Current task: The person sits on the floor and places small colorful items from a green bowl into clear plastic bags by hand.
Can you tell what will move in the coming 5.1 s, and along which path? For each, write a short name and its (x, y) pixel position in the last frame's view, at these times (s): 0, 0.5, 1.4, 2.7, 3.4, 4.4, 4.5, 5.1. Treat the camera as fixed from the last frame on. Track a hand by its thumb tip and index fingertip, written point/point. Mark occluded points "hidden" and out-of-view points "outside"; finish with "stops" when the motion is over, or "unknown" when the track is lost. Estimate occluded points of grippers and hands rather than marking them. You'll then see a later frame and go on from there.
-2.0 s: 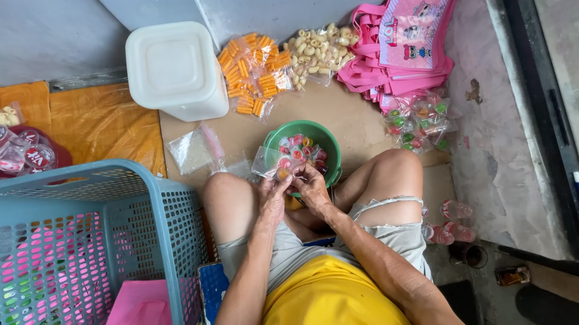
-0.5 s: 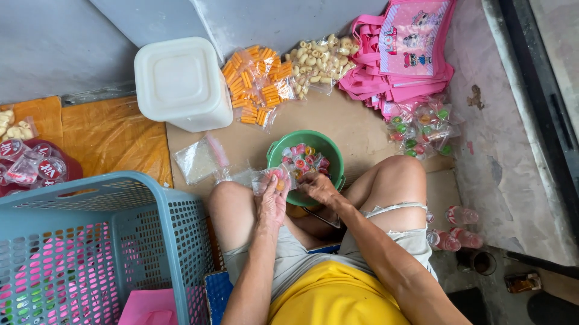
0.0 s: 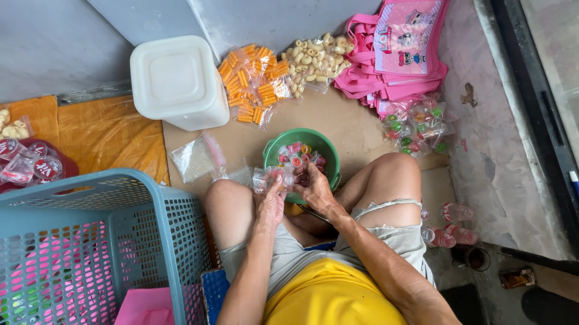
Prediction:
clear plastic bag: (273, 180) (275, 182) (275, 182) (303, 196) (299, 193) (302, 198) stops
left hand: (282, 177)/(277, 172) (286, 181)/(277, 173) (289, 180)/(279, 174) (298, 186)/(297, 182) (289, 180)/(292, 184) (294, 183)/(297, 188) stops
right hand: (292, 187)/(295, 172) (292, 186)/(293, 179) (294, 188)/(287, 184) (310, 181)/(314, 174) (311, 178)/(317, 172) (304, 182)/(313, 174) stops

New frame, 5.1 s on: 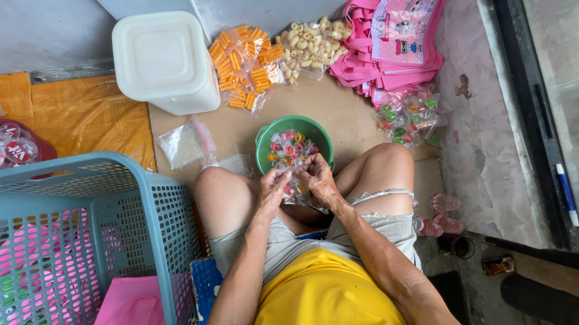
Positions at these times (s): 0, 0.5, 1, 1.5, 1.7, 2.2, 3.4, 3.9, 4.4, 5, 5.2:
clear plastic bag: (294, 186) (294, 185) (294, 183) (289, 179) (291, 180) (294, 186) (293, 187) (294, 179) (427, 108) (417, 114) (417, 114)
left hand: (291, 172)/(290, 172) (293, 175)/(291, 174) (285, 171)/(284, 172) (271, 166)/(290, 165) (280, 162)/(279, 160) (288, 171)/(291, 171) (284, 169)/(284, 174) (275, 165)/(279, 170) (268, 162)/(270, 159) (212, 165)/(203, 163) (226, 169)/(205, 172)
right hand: (296, 172)/(305, 164) (297, 171)/(307, 164) (302, 168)/(314, 163) (282, 181)/(292, 175) (307, 159)/(315, 155) (300, 171)/(305, 162) (308, 171)/(316, 167) (288, 176)/(296, 170) (432, 122)/(439, 133) (409, 164)/(422, 163) (411, 161)/(421, 161)

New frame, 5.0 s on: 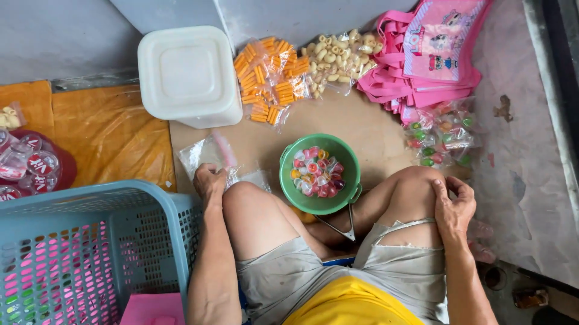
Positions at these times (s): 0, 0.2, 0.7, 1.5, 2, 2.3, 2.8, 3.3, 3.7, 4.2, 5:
clear plastic bag: (204, 155) (207, 154) (206, 152) (299, 190) (286, 182) (283, 179) (283, 178) (274, 177) (275, 176) (274, 175) (281, 171)
left hand: (225, 170)/(216, 167) (239, 174)/(217, 176) (224, 165)/(223, 164) (306, 196)/(287, 189) (291, 178)/(283, 183) (288, 176)/(281, 182) (299, 180)/(284, 180) (296, 176)/(281, 171) (282, 172)/(278, 168) (282, 174)/(278, 170) (293, 176)/(291, 177)
right hand: (436, 181)/(449, 181) (439, 180)/(449, 179) (428, 174)/(451, 166) (326, 188)/(326, 187) (317, 177)/(318, 172) (312, 185)/(314, 176) (303, 190)/(308, 185) (314, 168)/(313, 162) (314, 182)/(318, 178) (311, 184)/(311, 176) (302, 183)/(301, 177)

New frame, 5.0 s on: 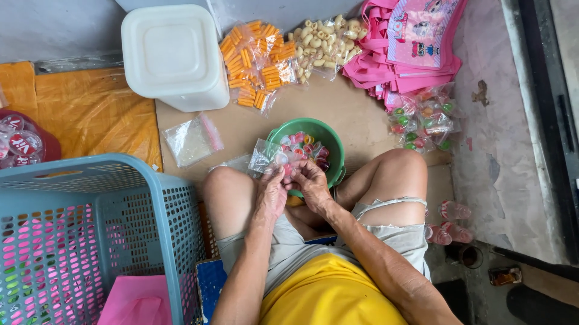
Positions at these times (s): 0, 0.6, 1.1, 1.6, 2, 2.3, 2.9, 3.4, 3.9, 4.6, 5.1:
clear plastic bag: (273, 160) (282, 159) (277, 163) (279, 166) (279, 165) (281, 165) (301, 177) (301, 186) (301, 186) (302, 189) (303, 190)
dark purple jelly cup: (324, 165) hidden hidden hidden (306, 167) (290, 168) (304, 180) (304, 191) (304, 190) (304, 184) hidden
left hand: (285, 163)/(283, 165) (286, 169)/(275, 155) (282, 167)/(273, 163) (278, 166)/(275, 165) (278, 163)/(275, 164) (279, 163)/(277, 165) (287, 170)/(292, 162) (299, 172)/(298, 173) (298, 171)/(298, 173) (301, 174)/(301, 174) (304, 177)/(305, 178)
right hand: (294, 172)/(293, 166) (295, 170)/(288, 174) (304, 162)/(300, 156) (318, 170)/(315, 168) (301, 174)/(309, 165) (297, 173)/(299, 169) (314, 171)/(312, 166) (316, 172)/(319, 162) (316, 170)/(322, 162) (311, 173)/(318, 165) (308, 175)/(315, 167)

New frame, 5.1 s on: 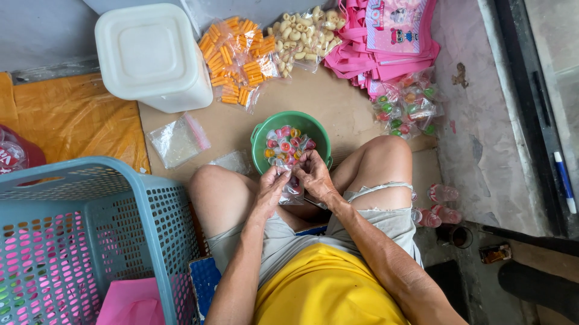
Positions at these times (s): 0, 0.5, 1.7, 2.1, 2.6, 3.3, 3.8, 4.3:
clear plastic bag: (289, 184) (291, 183) (297, 174) (296, 175) (415, 106) (415, 101) stops
left hand: (289, 171)/(291, 172) (293, 174)/(290, 171) (286, 175)/(286, 175) (281, 165)/(282, 167) (244, 165)/(234, 155) (212, 172)/(213, 162) (214, 167)/(216, 172) (196, 145)/(180, 145)
right hand: (294, 169)/(301, 161) (296, 174)/(303, 163) (310, 163)/(317, 157) (312, 154)/(306, 156) (431, 115)/(436, 131) (401, 150)/(412, 151) (401, 149)/(409, 152) (366, 154)/(379, 139)

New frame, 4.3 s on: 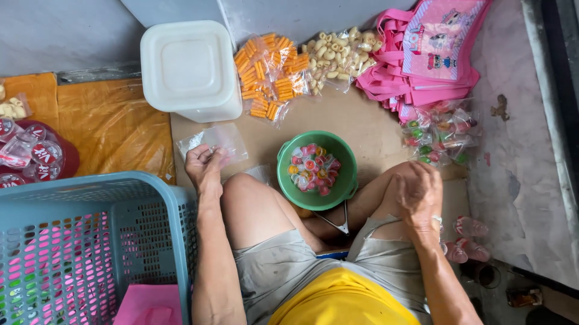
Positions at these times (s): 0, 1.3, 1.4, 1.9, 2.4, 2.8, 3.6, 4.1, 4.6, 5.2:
clear plastic bag: (217, 146) (274, 171) (275, 172) (278, 174) (280, 176) (278, 179) (284, 179) (277, 178) (276, 176) (275, 171)
pink-red jelly cup: hidden hidden hidden (297, 189) (297, 184) (296, 180) (297, 180) (283, 176) (282, 173) (276, 168)
left hand: (221, 148)/(205, 146) (284, 165)/(283, 168) (285, 166)/(283, 168) (285, 167)/(286, 168) (280, 167)/(284, 169) (281, 167)/(285, 170) (293, 178)/(287, 169) (282, 177)/(276, 169) (268, 174)/(274, 165) (284, 173)/(280, 168)
right hand: (395, 174)/(411, 160) (302, 192)/(318, 183) (300, 193)/(314, 183) (303, 179)/(306, 178) (302, 173)/(300, 172) (304, 183)/(300, 183) (305, 186)/(305, 183) (320, 165)/(313, 152) (319, 173)/(320, 167) (293, 176)/(297, 172)

